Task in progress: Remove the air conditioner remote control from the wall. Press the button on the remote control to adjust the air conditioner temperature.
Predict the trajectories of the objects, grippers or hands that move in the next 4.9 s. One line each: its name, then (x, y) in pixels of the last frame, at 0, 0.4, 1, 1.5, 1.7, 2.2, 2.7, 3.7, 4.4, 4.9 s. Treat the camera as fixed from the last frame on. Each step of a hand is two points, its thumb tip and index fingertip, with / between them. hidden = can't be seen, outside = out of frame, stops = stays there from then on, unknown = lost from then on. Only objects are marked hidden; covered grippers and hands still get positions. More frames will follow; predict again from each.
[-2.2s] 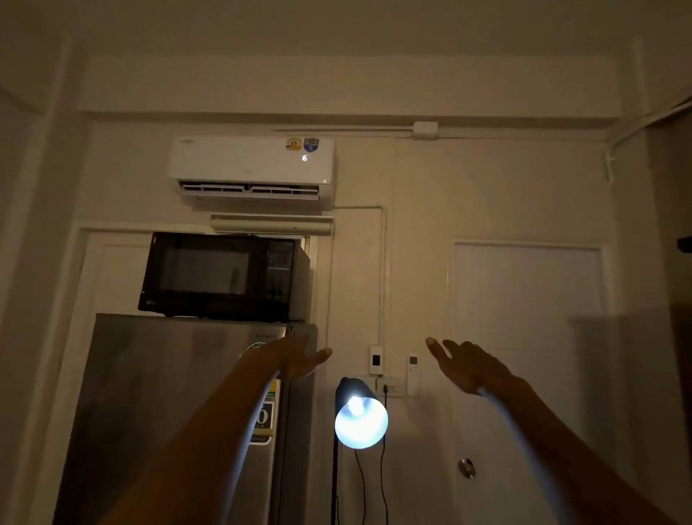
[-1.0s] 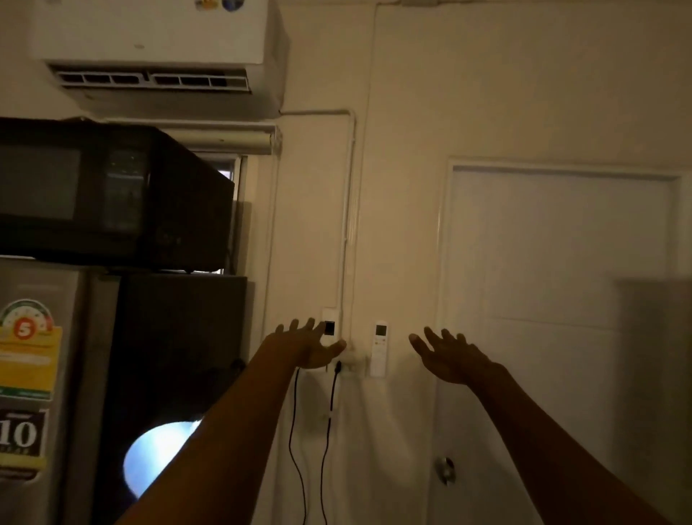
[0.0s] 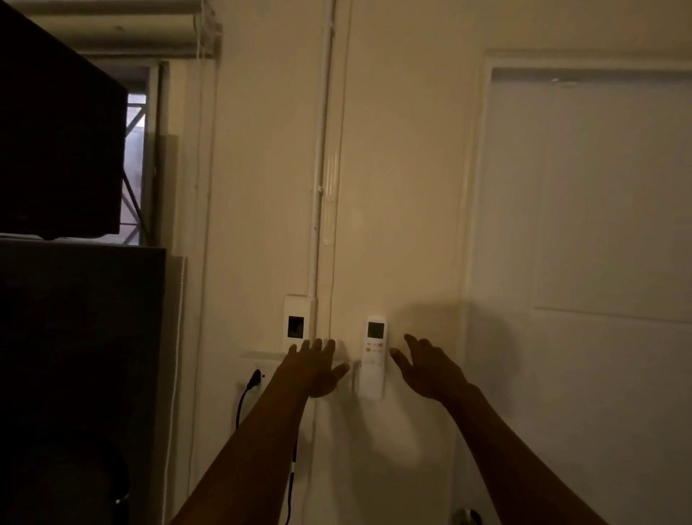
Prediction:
white air conditioner remote control: (373, 356) (373, 356) (374, 356) (374, 357) (373, 357) (376, 324) (361, 292) (343, 255) (183, 261) hidden
left hand: (347, 364)/(332, 335) (357, 357)/(353, 334) (370, 354)/(366, 345) (365, 352)/(367, 347) (364, 351)/(366, 345) (365, 322)/(365, 312) (350, 294)/(350, 276) (323, 257)/(329, 224) (103, 199)/(148, 159) unknown
right hand: (393, 349)/(408, 336) (395, 351)/(397, 330) (387, 355)/(388, 351) (385, 357)/(389, 354) (385, 358)/(389, 354) (389, 323)/(390, 322) (373, 291)/(376, 288) (356, 245)/(369, 241) (216, 219)/(255, 215) unknown

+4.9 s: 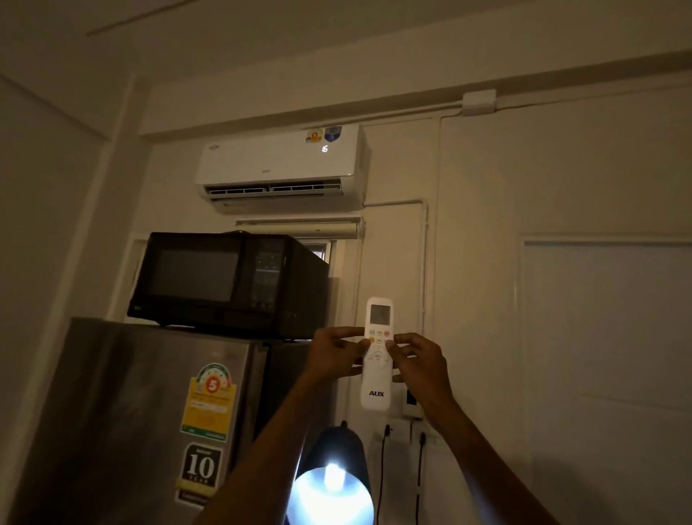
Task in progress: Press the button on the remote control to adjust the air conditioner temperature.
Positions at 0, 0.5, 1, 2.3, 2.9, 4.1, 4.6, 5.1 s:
white air conditioner remote control: (377, 354) (273, 361) (205, 357) (180, 353) (186, 354) (192, 360) (187, 359) (181, 367)
left hand: (367, 344)/(367, 332) (260, 349)/(266, 336) (188, 344)/(203, 323) (165, 336)/(183, 315) (169, 336)/(187, 314) (174, 342)/(192, 321) (166, 342)/(187, 321) (162, 348)/(182, 326)
right hand: (388, 343)/(391, 342) (282, 347)/(291, 346) (217, 340)/(231, 340) (188, 333)/(205, 324) (192, 333)/(213, 323) (197, 340)/(219, 331) (193, 340)/(215, 331) (192, 347)/(209, 337)

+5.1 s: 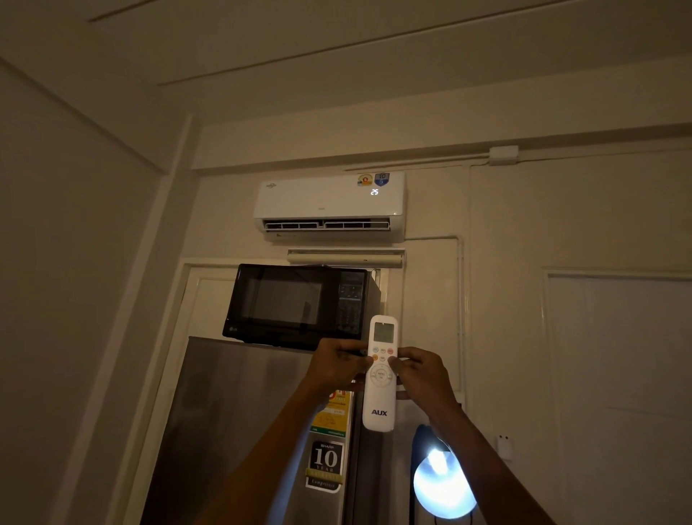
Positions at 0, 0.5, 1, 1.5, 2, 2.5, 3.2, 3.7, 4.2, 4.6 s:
white air conditioner remote control: (381, 373) (381, 374) (384, 375) (383, 374) (381, 372) (381, 372) (380, 373) (383, 374) (397, 377) (444, 379)
left hand: (372, 360)/(373, 346) (371, 362)/(373, 347) (375, 362)/(376, 347) (374, 361)/(375, 347) (373, 360)/(373, 346) (373, 359)/(373, 345) (372, 361)/(374, 347) (374, 363)/(375, 349) (391, 366)/(390, 353) (438, 369)/(434, 356)
right hand: (388, 360)/(391, 354) (386, 360)/(391, 354) (390, 362)/(393, 357) (388, 361)/(392, 355) (386, 359)/(391, 353) (388, 359)/(390, 353) (386, 359)/(389, 353) (389, 362)/(391, 357) (405, 365)/(405, 361) (450, 368)/(450, 363)

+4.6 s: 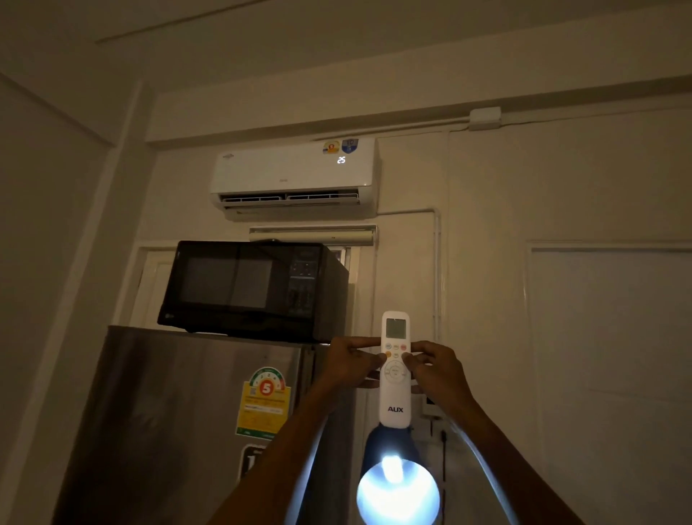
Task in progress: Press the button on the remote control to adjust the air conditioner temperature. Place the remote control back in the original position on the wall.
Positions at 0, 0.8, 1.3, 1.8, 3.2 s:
white air conditioner remote control: (396, 369) (500, 374) (499, 372) (490, 382) (482, 418)
left hand: (387, 357)/(384, 342) (499, 367)/(488, 355) (499, 368)/(491, 358) (488, 377)/(482, 367) (476, 416)/(470, 401)
right hand: (403, 356)/(405, 349) (507, 365)/(505, 358) (505, 365)/(504, 362) (495, 377)/(495, 374) (488, 416)/(489, 400)

